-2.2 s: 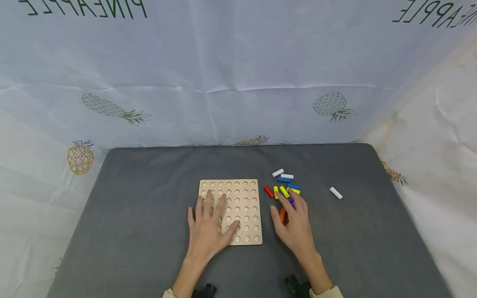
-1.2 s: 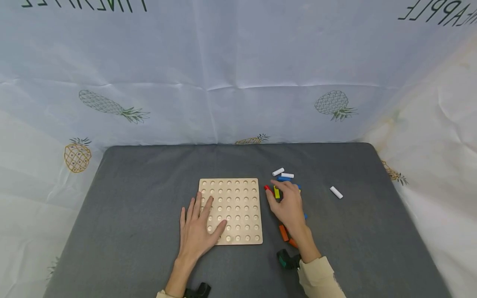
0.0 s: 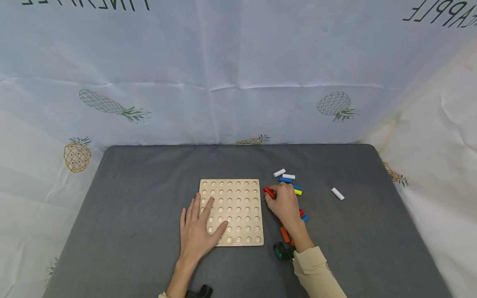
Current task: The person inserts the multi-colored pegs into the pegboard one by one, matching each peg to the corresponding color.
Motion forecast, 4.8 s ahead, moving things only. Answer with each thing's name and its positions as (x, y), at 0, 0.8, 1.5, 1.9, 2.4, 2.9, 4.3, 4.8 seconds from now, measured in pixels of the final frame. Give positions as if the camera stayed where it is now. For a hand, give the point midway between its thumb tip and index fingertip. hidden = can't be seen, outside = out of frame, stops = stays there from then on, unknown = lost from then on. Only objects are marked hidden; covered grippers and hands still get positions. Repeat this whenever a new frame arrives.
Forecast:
red peg: (269, 192) (264, 183) (250, 179) (243, 179) (240, 181) stops
right hand: (267, 193) (262, 183) (247, 180) (240, 181) (236, 182) stops

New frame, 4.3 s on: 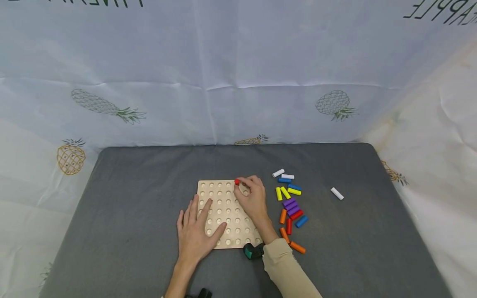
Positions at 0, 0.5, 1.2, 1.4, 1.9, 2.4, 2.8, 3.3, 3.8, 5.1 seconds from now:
right hand: (235, 184) (235, 185) (237, 185) (239, 186) (245, 193) (264, 206) (282, 216) (288, 223) stops

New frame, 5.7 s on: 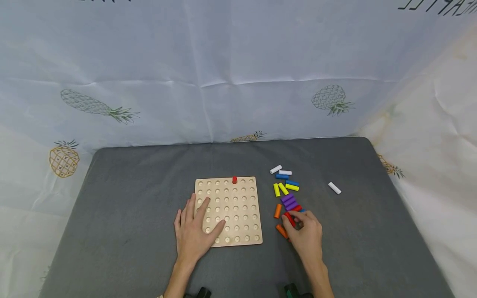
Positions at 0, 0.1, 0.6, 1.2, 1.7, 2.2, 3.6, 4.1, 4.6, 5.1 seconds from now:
red peg: (290, 219) (290, 218) (284, 211) (276, 200) (268, 193) (258, 187) (243, 178) stops
right hand: (287, 220) (286, 219) (283, 213) (274, 203) (265, 196) (256, 190) (242, 179) (242, 180) (243, 181) (246, 184)

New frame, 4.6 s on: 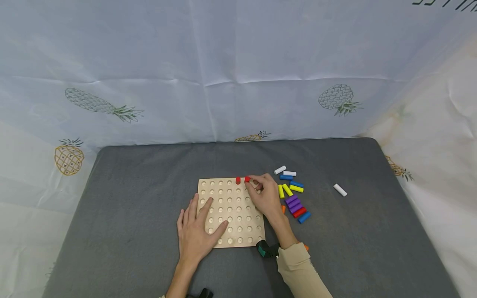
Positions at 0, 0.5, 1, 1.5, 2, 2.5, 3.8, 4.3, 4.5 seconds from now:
right hand: (246, 182) (249, 185) (254, 194) (265, 211) (283, 218) (296, 221) (297, 220) (292, 220) (291, 219)

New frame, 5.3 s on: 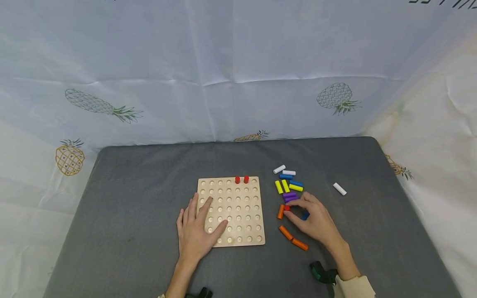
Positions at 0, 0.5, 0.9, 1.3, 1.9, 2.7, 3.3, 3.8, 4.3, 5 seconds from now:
red peg: (288, 209) (283, 203) (276, 196) (268, 190) (260, 183) (255, 179) stops
right hand: (288, 214) (282, 208) (274, 200) (266, 193) (258, 185) (253, 180) (252, 180) (252, 180) (252, 180) (258, 186)

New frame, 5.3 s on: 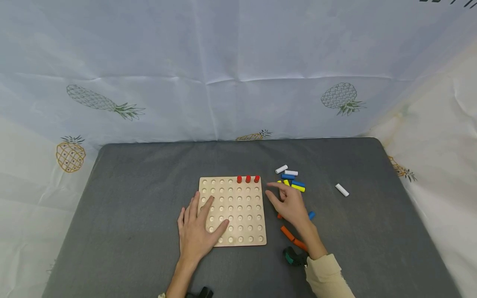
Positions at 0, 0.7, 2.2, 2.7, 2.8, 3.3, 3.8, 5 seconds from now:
purple peg: hidden (288, 195) (289, 196) (288, 197) (288, 197) (288, 195) (286, 194) (274, 189)
right hand: (266, 191) (279, 196) (285, 200) (283, 200) (282, 200) (282, 199) (281, 197) (273, 192)

